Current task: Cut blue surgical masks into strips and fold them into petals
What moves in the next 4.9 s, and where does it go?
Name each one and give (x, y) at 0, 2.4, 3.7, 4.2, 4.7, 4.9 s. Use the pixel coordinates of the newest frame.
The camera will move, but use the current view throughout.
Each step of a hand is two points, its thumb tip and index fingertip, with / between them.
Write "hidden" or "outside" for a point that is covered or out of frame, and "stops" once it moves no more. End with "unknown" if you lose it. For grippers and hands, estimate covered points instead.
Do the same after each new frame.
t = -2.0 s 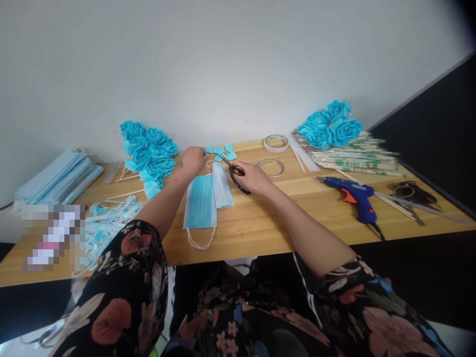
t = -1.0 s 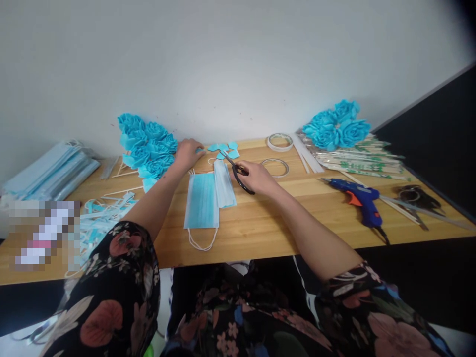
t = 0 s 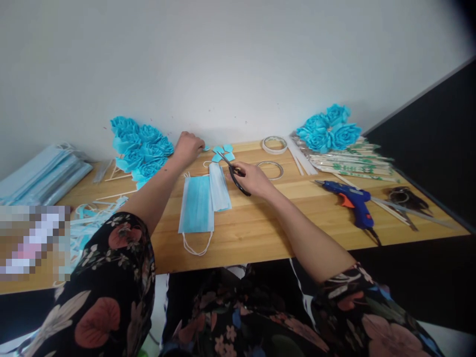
black scissors: (234, 172) (248, 158) (295, 150) stops
left hand: (202, 148)/(204, 150) (208, 151)/(207, 151) (225, 144)/(223, 144) (215, 150)/(216, 149) (232, 157)/(228, 155) (234, 158)/(234, 161)
right hand: (228, 174)/(226, 169) (235, 154)/(236, 153) (294, 140)/(281, 140) (291, 141)/(277, 141) stops

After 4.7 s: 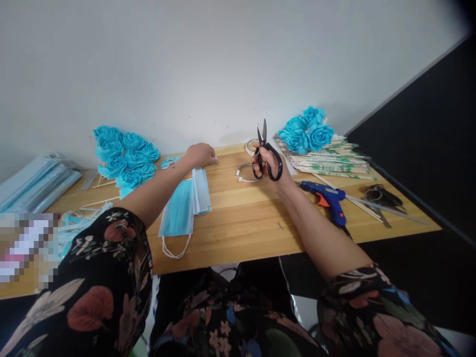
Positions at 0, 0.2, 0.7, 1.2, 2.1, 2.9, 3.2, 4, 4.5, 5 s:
small blue folded petal: (213, 160) (214, 160) (216, 160) (223, 154) (211, 152) hidden hidden hidden hidden hidden
small blue folded petal: (200, 161) (200, 161) (200, 161) (200, 161) (200, 161) (213, 153) (225, 154) (223, 152) stops
left hand: (216, 160)/(212, 158) (217, 161)/(218, 164) (215, 162)/(212, 158) (219, 153)/(222, 156) (210, 149)/(209, 151) (210, 148)/(213, 149) (219, 151)/(226, 152) (219, 152)/(225, 152) (214, 151)/(222, 148) unknown

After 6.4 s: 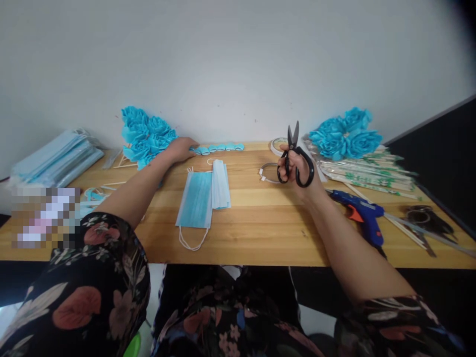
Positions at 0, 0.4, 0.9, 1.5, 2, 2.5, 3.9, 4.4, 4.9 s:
black scissors: (294, 158) (294, 158) (293, 158) (293, 157) (292, 157) (294, 156) (293, 157) (299, 154) (254, 160)
left hand: (195, 153)/(198, 146) (196, 152)/(199, 148) (206, 151)/(206, 147) (206, 147)/(208, 149) (200, 144)/(206, 142) (214, 148)/(218, 147) (195, 139)/(203, 136) (184, 161)/(191, 158) unknown
right hand: (289, 150)/(281, 147) (289, 150)/(281, 147) (289, 149)/(281, 147) (288, 150)/(281, 148) (288, 149)/(280, 147) (288, 150)/(281, 148) (289, 149)/(281, 147) (291, 146)/(284, 144) (242, 155)/(242, 155)

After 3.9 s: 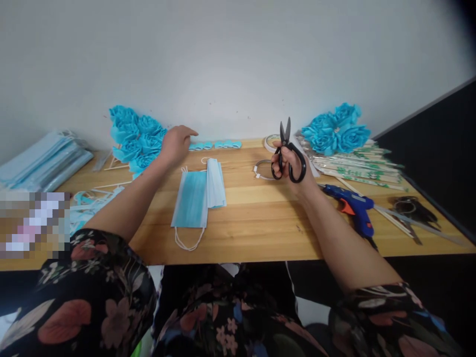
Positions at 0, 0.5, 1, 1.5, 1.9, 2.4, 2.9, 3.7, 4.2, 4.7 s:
black scissors: (286, 154) (291, 150) (247, 158) (243, 163) (242, 163) (243, 162) (246, 161) (256, 155) (242, 163) (247, 162)
trimmed surgical mask: (216, 183) (216, 183) (216, 183) (216, 183) (216, 183) (216, 183) (216, 183) (217, 169) (217, 166) (219, 171)
left hand: (188, 138)/(197, 135) (178, 161)/(185, 157) unknown
right hand: (282, 146)/(274, 144) (284, 143)/(277, 141) (235, 153)/(235, 153) (238, 156)/(233, 157) (236, 156)/(232, 158) (237, 156)/(232, 157) (240, 152)/(235, 154) (248, 148)/(246, 144) (232, 161)/(233, 153) (230, 169)/(233, 158)

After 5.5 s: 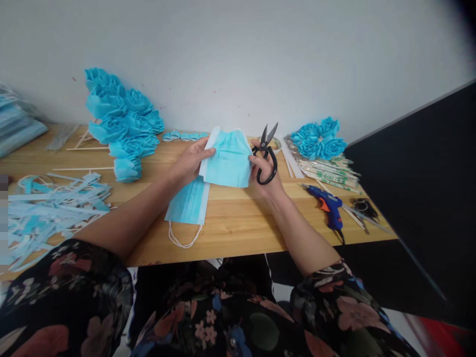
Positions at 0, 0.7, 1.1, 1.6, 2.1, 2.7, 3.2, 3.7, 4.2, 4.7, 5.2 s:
black scissors: (264, 153) (268, 151) (272, 153) (271, 152) (278, 148) (276, 151) (277, 151) (280, 150) (266, 155) (279, 147) (259, 156)
trimmed surgical mask: (228, 159) (231, 157) (248, 162) (240, 156) (231, 151) (232, 148) (233, 149) (234, 151) (225, 175) (228, 134) (227, 140)
left hand: (219, 149)/(222, 138) (220, 145)/(215, 124) (244, 193)/(254, 162) unknown
right hand: (249, 155)/(250, 141) (253, 153)/(256, 136) (258, 150)/(260, 136) (262, 145)/(263, 132) (278, 139)/(266, 134) (261, 150)/(263, 138) (262, 150)/(263, 137) (265, 149)/(265, 136) (251, 159)/(249, 146) (289, 132)/(269, 128) (242, 159)/(245, 145)

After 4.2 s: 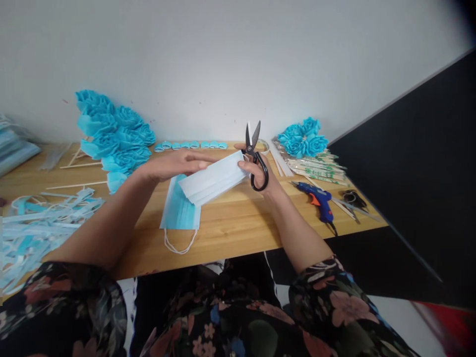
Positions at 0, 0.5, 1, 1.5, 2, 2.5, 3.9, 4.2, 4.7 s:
black scissors: (253, 157) (264, 148) (246, 158) (247, 157) (260, 152) (255, 153) (238, 163) stops
trimmed surgical mask: (214, 178) (212, 140) (212, 147) (214, 151) (231, 168) (223, 152) (205, 116) stops
left hand: (194, 139)/(201, 139) (218, 142)/(219, 138) (215, 141)/(222, 139) (223, 153)/(225, 152) (236, 169)/(232, 173) (230, 162)/(229, 157) (218, 129)/(218, 126) stops
right hand: (239, 161)/(237, 149) (271, 134)/(254, 132) (230, 163)/(233, 150) (234, 157)/(233, 147) (243, 153)/(242, 142) (248, 147)/(236, 144) (229, 161)/(224, 166) stops

